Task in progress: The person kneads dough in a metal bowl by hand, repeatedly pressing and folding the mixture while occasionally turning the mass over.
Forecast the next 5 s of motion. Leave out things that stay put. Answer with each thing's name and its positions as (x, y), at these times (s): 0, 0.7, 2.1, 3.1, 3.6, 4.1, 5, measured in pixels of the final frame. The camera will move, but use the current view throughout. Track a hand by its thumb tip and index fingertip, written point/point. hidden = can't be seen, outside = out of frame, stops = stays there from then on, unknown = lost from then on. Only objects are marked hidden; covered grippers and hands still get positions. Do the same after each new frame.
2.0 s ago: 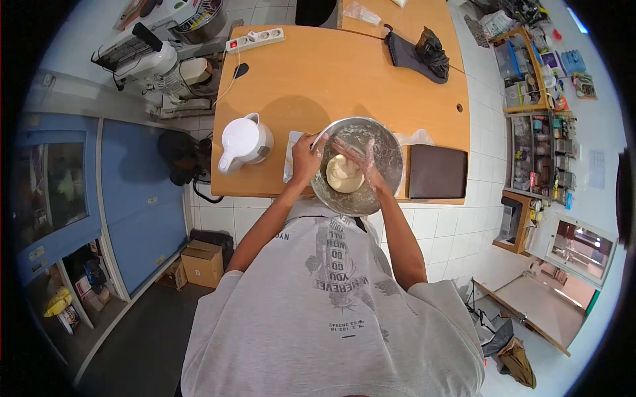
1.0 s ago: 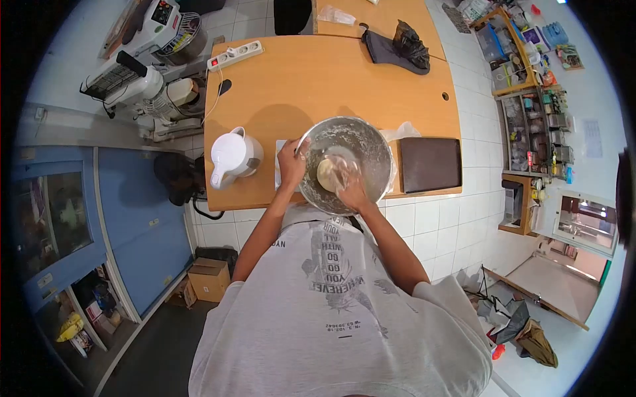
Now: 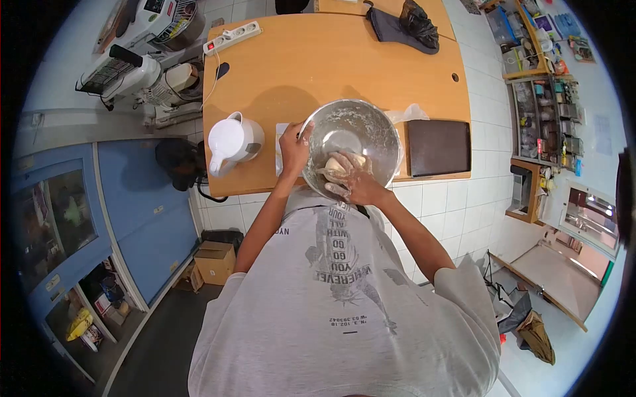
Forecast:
lump of pale dough: (345, 168) (340, 152) (344, 167) (348, 156) (349, 171) (345, 152) (349, 154)
right hand: (328, 186)/(322, 167) (320, 150)/(326, 136) (326, 174)/(325, 157) (328, 141)/(336, 139) (332, 181)/(328, 159) (326, 162)/(326, 143) (326, 163)/(336, 142)

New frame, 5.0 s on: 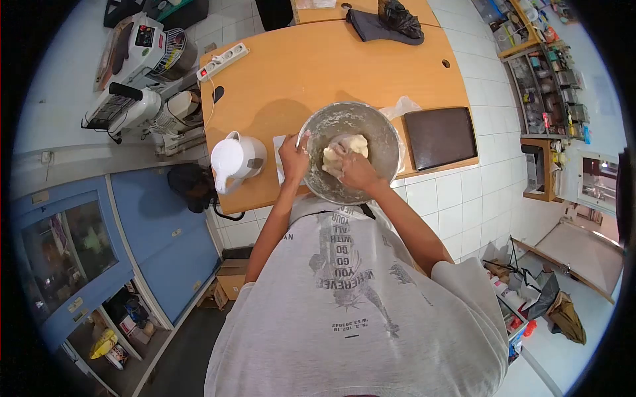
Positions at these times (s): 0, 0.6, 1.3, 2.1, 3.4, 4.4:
right hand: (324, 168)/(332, 146) (325, 171)/(318, 152) (323, 150)/(328, 136) (332, 181)/(323, 157) (331, 175)/(318, 150) (321, 146)/(325, 137)

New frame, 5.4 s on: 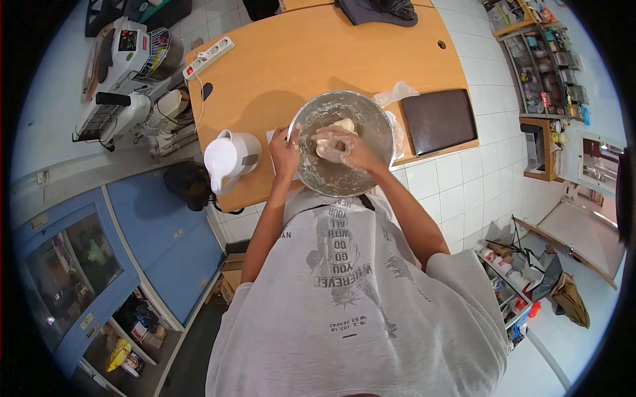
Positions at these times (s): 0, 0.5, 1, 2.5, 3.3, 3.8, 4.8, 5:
right hand: (322, 154)/(315, 133) (317, 151)/(320, 135) (322, 143)/(324, 128) (324, 133)/(335, 114) (323, 167)/(339, 120) (323, 138)/(332, 115) (327, 159)/(340, 124) (328, 168)/(328, 136)

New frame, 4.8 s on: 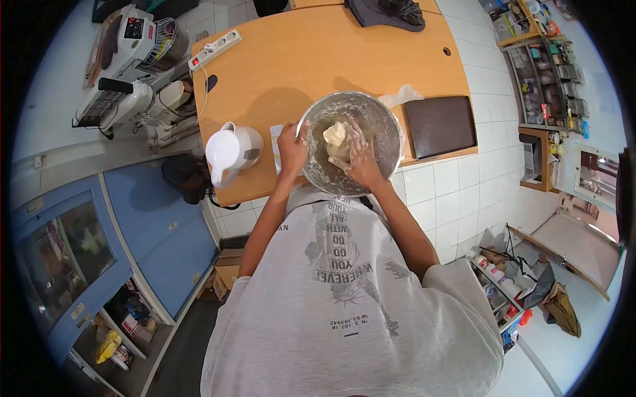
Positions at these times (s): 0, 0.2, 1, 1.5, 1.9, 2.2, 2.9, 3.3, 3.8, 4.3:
lump of pale dough: (339, 141) (340, 140) (340, 127) (343, 142) (350, 143) (346, 141) (347, 157) (348, 153) (345, 142) (348, 150)
right hand: (331, 157)/(346, 122) (332, 166)/(334, 133) (326, 124)/(330, 110) (336, 173)/(335, 144) (348, 168)/(342, 151) (328, 125)/(334, 116) (326, 169)/(326, 143) (321, 160)/(322, 134) (323, 140)/(332, 126) (322, 157)/(333, 135)

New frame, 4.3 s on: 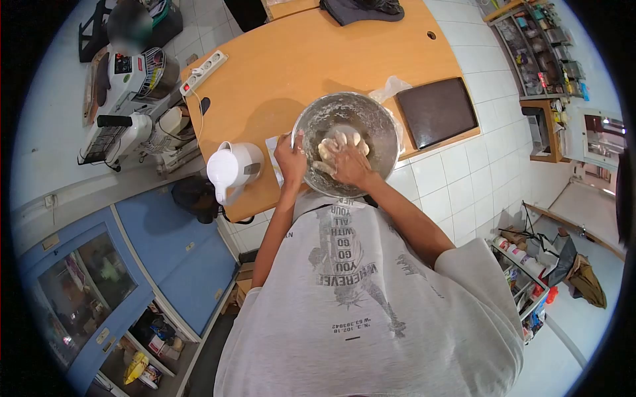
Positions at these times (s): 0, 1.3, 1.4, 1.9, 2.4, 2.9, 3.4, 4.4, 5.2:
lump of pale dough: (342, 151) (340, 144) (340, 145) (341, 152) (342, 147) (335, 147) (332, 163) (346, 148) (340, 160)
right hand: (317, 162)/(325, 138) (317, 154)/(322, 138) (316, 149)/(322, 135) (322, 165)/(328, 142) (319, 167)/(313, 140) (332, 142)/(342, 125) (339, 165)/(341, 151) (335, 141)/(342, 133) (346, 166)/(339, 151)

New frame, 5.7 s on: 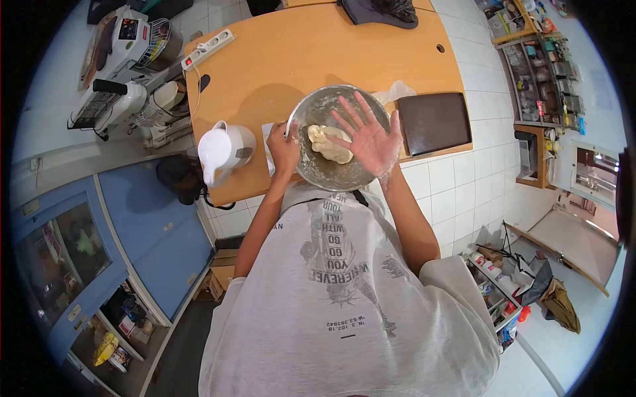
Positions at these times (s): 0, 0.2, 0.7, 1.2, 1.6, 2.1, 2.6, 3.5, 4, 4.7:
lump of pale dough: (331, 144) (331, 144) (324, 138) (332, 138) (327, 139) (326, 139) (324, 150) (325, 146) (328, 155) (333, 161)
right hand: (403, 107)/(354, 92) (393, 103)/(346, 91) (311, 127)/(315, 120) (350, 94)/(323, 112) (360, 97)/(333, 101) (323, 95)/(325, 94) (307, 125)/(310, 115) (351, 98)/(338, 99) (318, 129)/(321, 116) (321, 135)/(331, 137)

